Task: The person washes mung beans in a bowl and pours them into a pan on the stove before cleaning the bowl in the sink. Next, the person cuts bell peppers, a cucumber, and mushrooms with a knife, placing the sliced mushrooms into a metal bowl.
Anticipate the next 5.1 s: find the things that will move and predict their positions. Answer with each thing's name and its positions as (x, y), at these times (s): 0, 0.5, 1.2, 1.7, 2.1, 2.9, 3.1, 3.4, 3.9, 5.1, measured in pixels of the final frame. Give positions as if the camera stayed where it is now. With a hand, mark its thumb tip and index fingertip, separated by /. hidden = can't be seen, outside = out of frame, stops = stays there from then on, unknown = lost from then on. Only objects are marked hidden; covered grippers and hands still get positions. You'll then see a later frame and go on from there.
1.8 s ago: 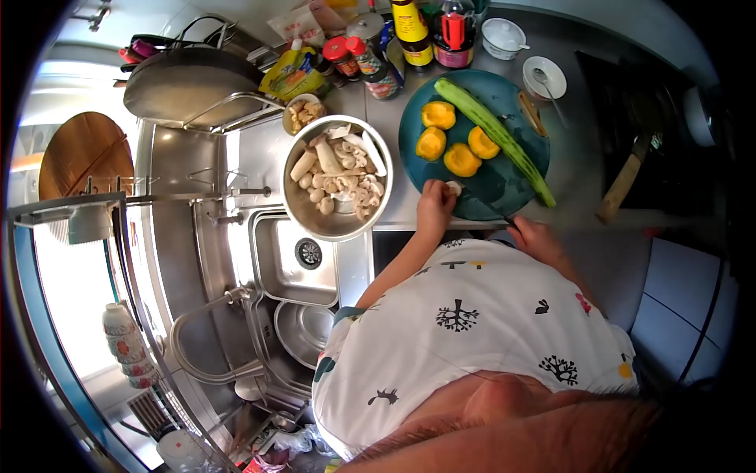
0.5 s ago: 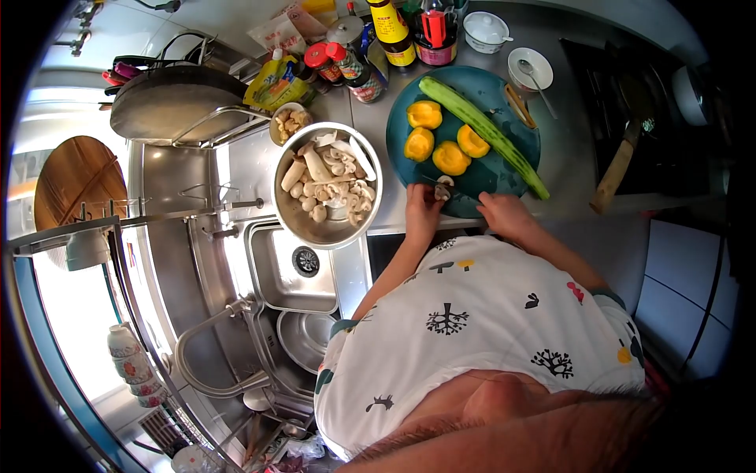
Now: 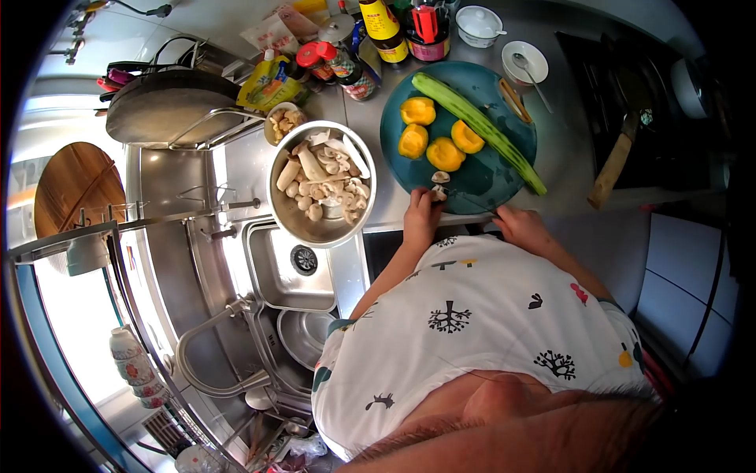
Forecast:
black kitchen knife: (478, 210) (483, 213) (481, 189) (491, 172) (464, 182) (473, 202) (472, 203) (464, 197) (463, 204) (484, 191)
small white mushroom: (439, 187) (443, 186) (443, 184) (381, 186) hidden hidden hidden hidden hidden hidden
small white mushroom: (314, 212) (314, 212) (314, 212) (314, 212) (349, 203) (431, 183) (432, 182) (430, 180) (428, 182) (434, 177)
left hand: (439, 205)/(434, 197) (442, 210)/(442, 200) (447, 194)/(436, 173) (390, 197)/(377, 182) (316, 212)/(307, 205) (432, 192)/(424, 182) (433, 190)/(424, 182) (431, 190)/(424, 184) (431, 197)/(426, 192) (436, 189)/(434, 177)
right hand: (497, 222)/(504, 217) (505, 232)/(512, 226) (497, 210)/(507, 208) (511, 204)/(514, 196) (490, 209)/(498, 207) (495, 224)/(502, 221) (495, 224)/(502, 220) (488, 217)/(494, 213) (483, 215)/(491, 211) (505, 218)/(513, 217)

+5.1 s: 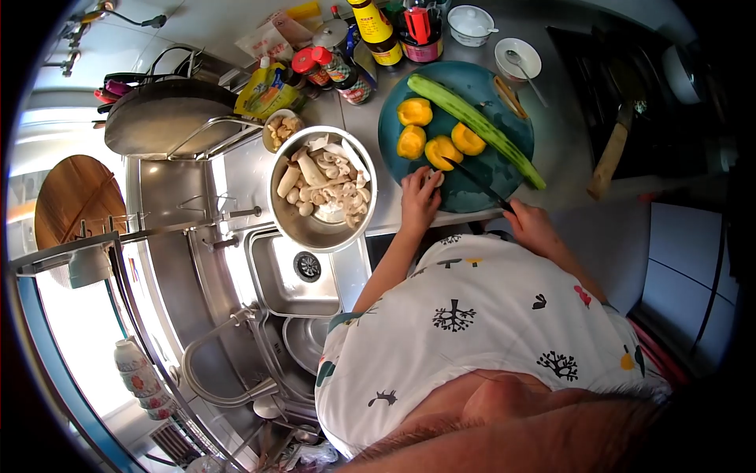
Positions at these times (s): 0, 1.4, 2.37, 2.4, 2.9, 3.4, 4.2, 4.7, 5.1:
black kitchen knife: (484, 188) (491, 183) (465, 177) (467, 177) (472, 189) (480, 204) (465, 197) (474, 190) (475, 194)
left hand: (436, 189)/(434, 177) (445, 183)/(437, 167) (318, 201)/(311, 201) (320, 201)/(313, 200) (424, 195)/(420, 187) (436, 189)/(428, 185) (435, 188)/(425, 185) (435, 180)/(430, 173) (438, 188)/(436, 182)
right hand: (507, 214)/(514, 213) (511, 211)/(517, 210) (491, 207)/(500, 206) (491, 208)/(500, 207) (497, 217)/(505, 214) (501, 225)/(508, 219) (485, 218)/(493, 211) (494, 214)/(504, 210) (499, 217)/(507, 214)

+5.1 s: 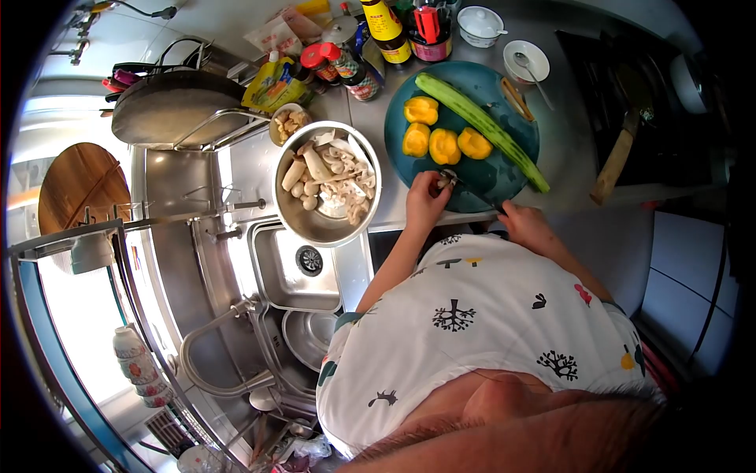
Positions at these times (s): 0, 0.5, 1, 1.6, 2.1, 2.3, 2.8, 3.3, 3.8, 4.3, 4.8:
black kitchen knife: (478, 194) (478, 196) (478, 197) (478, 201) (474, 192) (490, 190) (510, 206) (510, 204) (509, 199) (524, 176) (526, 177)
left hand: (442, 187)/(440, 181) (432, 193)/(431, 188) (430, 193)/(428, 183) (411, 199)/(409, 192) (409, 199)/(409, 194) (467, 195)/(465, 189) (481, 188)/(479, 184) (481, 189)/(481, 188) (479, 190)/(480, 185) (488, 187)/(488, 180) (508, 189)/(514, 184)
right hand: (502, 218)/(509, 216) (500, 219)/(507, 214) (501, 218)/(509, 214) (499, 223)/(507, 219) (500, 218)/(508, 216) (516, 219)/(523, 217) (531, 235)/(538, 232) (530, 235)/(538, 230) (526, 222)/(532, 221) (540, 209)/(543, 207) (538, 206)/(540, 202)

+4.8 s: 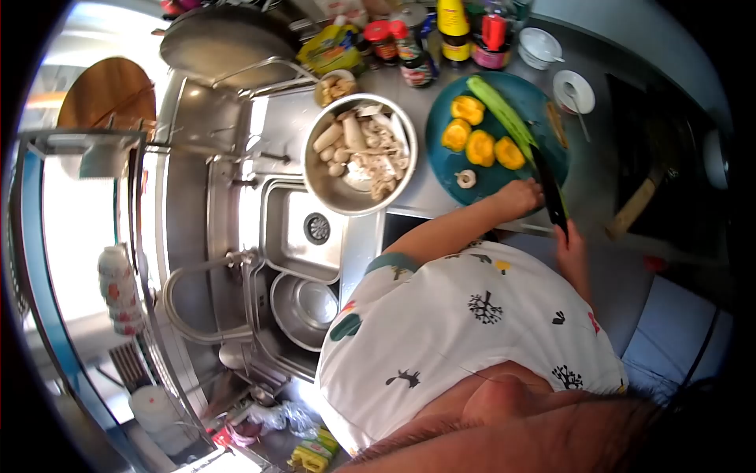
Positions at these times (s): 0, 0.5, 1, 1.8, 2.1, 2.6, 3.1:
black kitchen knife: (552, 196) (528, 192) (500, 203) (496, 208) (487, 201) (515, 183) (508, 180)
left hand: (531, 204)/(538, 201) (372, 186)/(369, 173) (461, 183)/(456, 179) (466, 187)/(458, 184) (467, 190)/(459, 186) (471, 179)/(468, 164) (385, 176)/(379, 167)
right hand: (557, 227)/(558, 224) (543, 223)/(548, 221) (518, 228)/(525, 225) (513, 231)/(522, 229) (502, 221)/(510, 220) (531, 216)/(536, 216) (524, 211)/(529, 211)

